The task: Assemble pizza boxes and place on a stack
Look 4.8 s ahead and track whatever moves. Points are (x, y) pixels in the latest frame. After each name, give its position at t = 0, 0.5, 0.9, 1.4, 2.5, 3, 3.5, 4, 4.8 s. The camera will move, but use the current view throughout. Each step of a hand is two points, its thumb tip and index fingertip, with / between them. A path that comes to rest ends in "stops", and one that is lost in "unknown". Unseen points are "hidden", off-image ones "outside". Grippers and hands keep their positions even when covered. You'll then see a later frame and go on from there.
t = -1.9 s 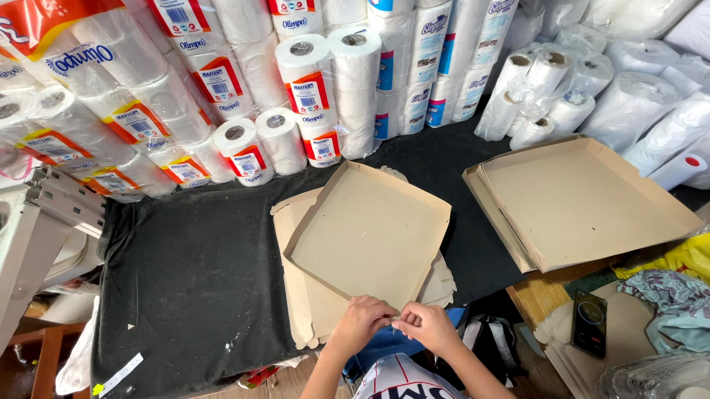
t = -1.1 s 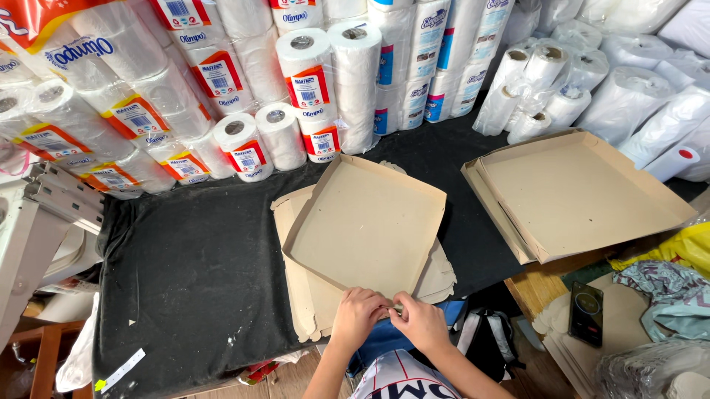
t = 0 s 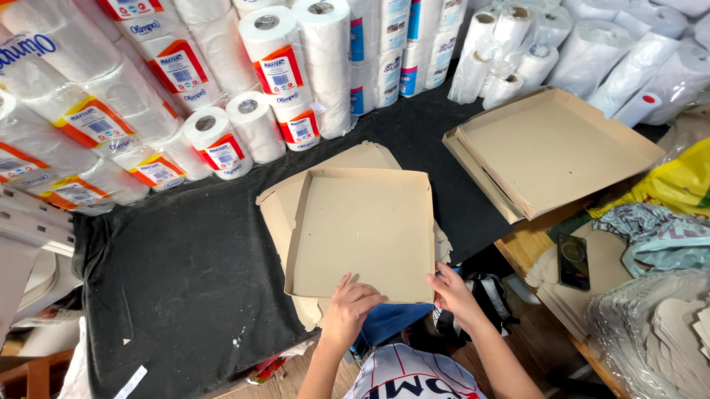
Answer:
brown cardboard pizza box: (362, 235) (420, 192) (498, 157) (562, 157) (552, 148) stops
brown cardboard pizza box: (282, 216) (282, 216) (282, 216) (282, 216) (282, 216) (361, 216) (326, 221) (250, 220) (335, 239)
left hand: (374, 298)/(385, 299) (397, 272)/(396, 262) (446, 257)/(451, 244) (473, 239)/(475, 224) (446, 244)/(443, 241) (423, 248)/(427, 236) (324, 280)/(318, 262) (271, 311)/(271, 318) (395, 318)/(398, 318)
right hand: (426, 275)/(421, 269) (464, 276)/(464, 258) (514, 249)/(522, 233) (560, 205)/(567, 214) (466, 234)/(465, 228) (440, 234)/(433, 221) (415, 277)/(389, 255) (401, 273)/(389, 243) (421, 268)/(416, 269)

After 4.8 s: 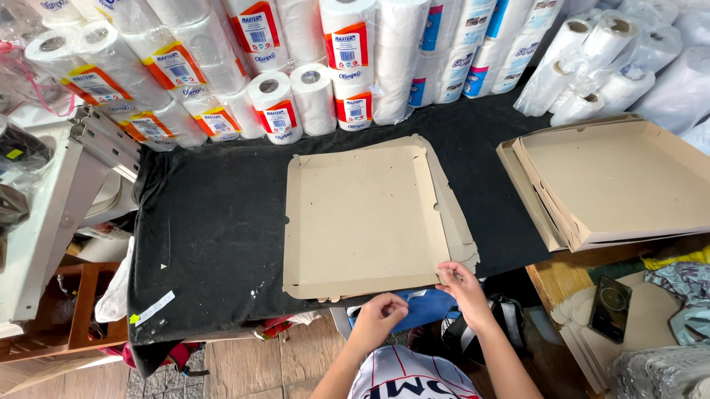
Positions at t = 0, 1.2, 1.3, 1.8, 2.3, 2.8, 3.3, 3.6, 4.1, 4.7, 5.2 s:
brown cardboard pizza box: (364, 219) (358, 211) (357, 213) (358, 211) (372, 205) (357, 210) (361, 211) (361, 207) (359, 209) (357, 208) (353, 208)
left hand: (404, 310)/(407, 311) (422, 258)/(425, 259) (422, 258)/(427, 259) (419, 261)/(426, 257) (374, 280)/(367, 276) (415, 276)/(412, 275) (418, 283)/(418, 284) (416, 271)/(419, 268) (417, 268)/(418, 270) (408, 278)/(413, 276) (411, 271)/(417, 267)
right hand: (442, 269)/(437, 269) (429, 261)/(428, 260) (428, 261)/(430, 260) (434, 253)/(431, 257) (462, 224)/(459, 224) (416, 283)/(403, 261) (437, 275)/(434, 262) (427, 276)/(433, 281) (434, 276)/(438, 280) (417, 278)/(423, 274) (416, 274)/(414, 267)

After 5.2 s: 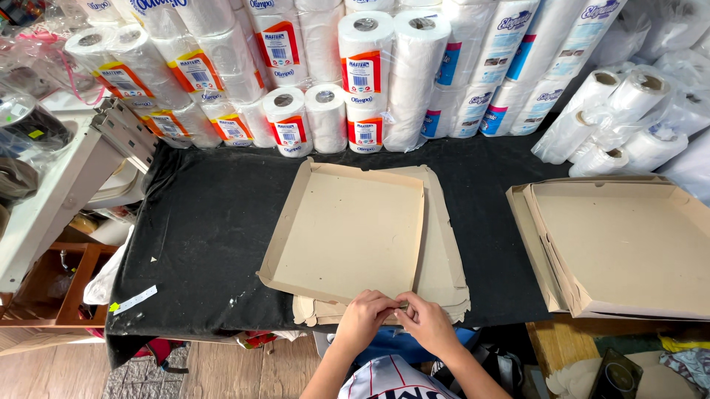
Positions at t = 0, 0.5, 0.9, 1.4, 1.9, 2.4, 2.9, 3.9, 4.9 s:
brown cardboard pizza box: (347, 233) (360, 237) (372, 232) (372, 233) (373, 231) (371, 231) (365, 228) (363, 230) (377, 231)
left hand: (392, 309)/(399, 305) (365, 309)/(371, 300) (372, 306)/(369, 308) (394, 316)/(401, 287) (397, 319)/(406, 315) (399, 317)/(406, 315) (387, 306)/(394, 305) (397, 303)/(403, 303) (370, 299)/(368, 304)
right hand: (397, 313)/(397, 305) (430, 295)/(427, 294) (422, 299)/(420, 277) (396, 332)/(390, 305) (409, 328)/(420, 318) (404, 319)/(412, 322) (404, 310)/(420, 311) (411, 304)/(411, 294) (419, 302)/(418, 276)

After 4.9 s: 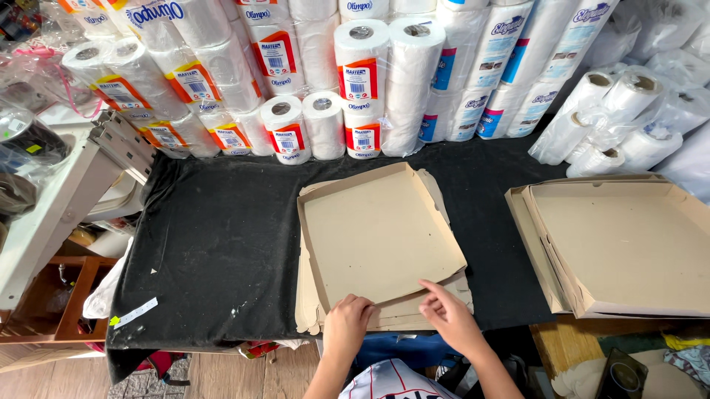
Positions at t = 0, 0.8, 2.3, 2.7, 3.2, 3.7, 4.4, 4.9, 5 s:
brown cardboard pizza box: (377, 237) (375, 239) (369, 236) (370, 242) (411, 234) (555, 234) (647, 254) (640, 245) (640, 245)
left hand: (372, 307)/(369, 311) (395, 326)/(400, 328) (394, 313)/(398, 310) (405, 314)/(409, 318) (444, 320)/(447, 321) (487, 309)/(496, 297) (512, 323)/(524, 309) (445, 302)/(453, 284) (429, 298)/(434, 280)
right hand: (421, 308)/(419, 282) (429, 306)/(422, 303) (407, 312)/(407, 309) (435, 292)/(437, 286) (465, 305)/(460, 290) (577, 326)/(587, 308) (644, 314)/(653, 320) (550, 307)/(548, 313) (530, 303)/(529, 309)

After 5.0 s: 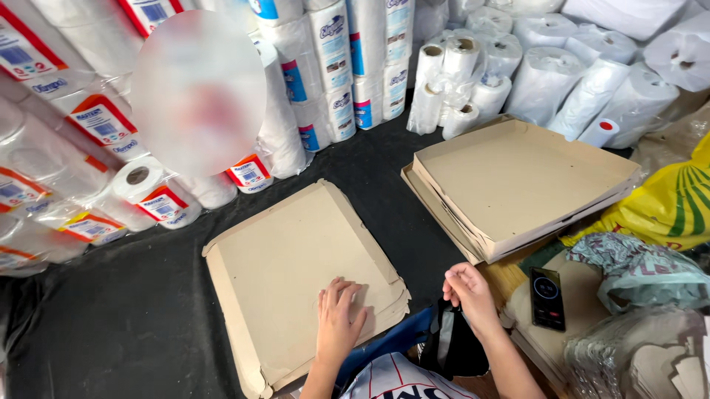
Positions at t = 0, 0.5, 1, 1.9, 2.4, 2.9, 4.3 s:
brown cardboard pizza box: (300, 277) (300, 277) (300, 277) (304, 274) (308, 270) (315, 265) (310, 292)
left hand: (363, 309)/(360, 290) (291, 332)/(276, 320) (257, 353)/(248, 344) (250, 340)/(238, 336) (269, 336)/(248, 330) (263, 337)/(248, 328) (222, 354)/(221, 332)
right hand: (447, 274)/(447, 280) (388, 286)/(389, 270) (387, 276)/(391, 262) (385, 270)/(390, 256) (388, 264)/(390, 255) (402, 259)/(401, 245) (395, 259)/(391, 236)

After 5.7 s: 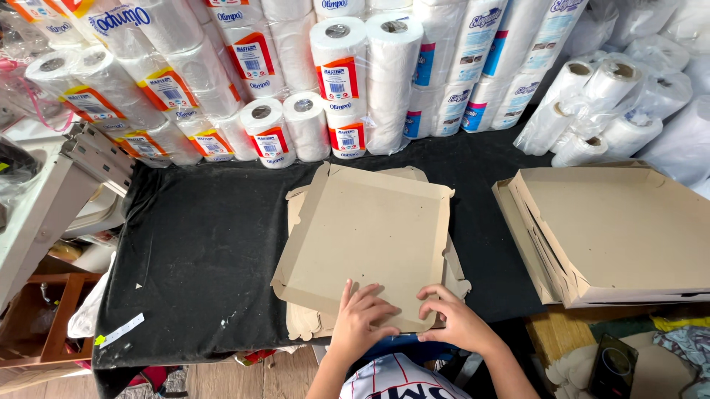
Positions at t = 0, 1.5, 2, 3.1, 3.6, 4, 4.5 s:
left hand: (401, 330)/(395, 311) (405, 310)/(408, 312) (404, 308)/(409, 310) (397, 307)/(396, 305) (338, 311)/(337, 309) (378, 325)/(374, 324) (363, 331)/(373, 328)
right hand: (418, 338)/(425, 324) (415, 312)/(411, 306) (415, 307)/(412, 304) (429, 304)/(423, 305) (457, 282)/(449, 280) (387, 329)/(383, 317) (387, 338)/(394, 330)

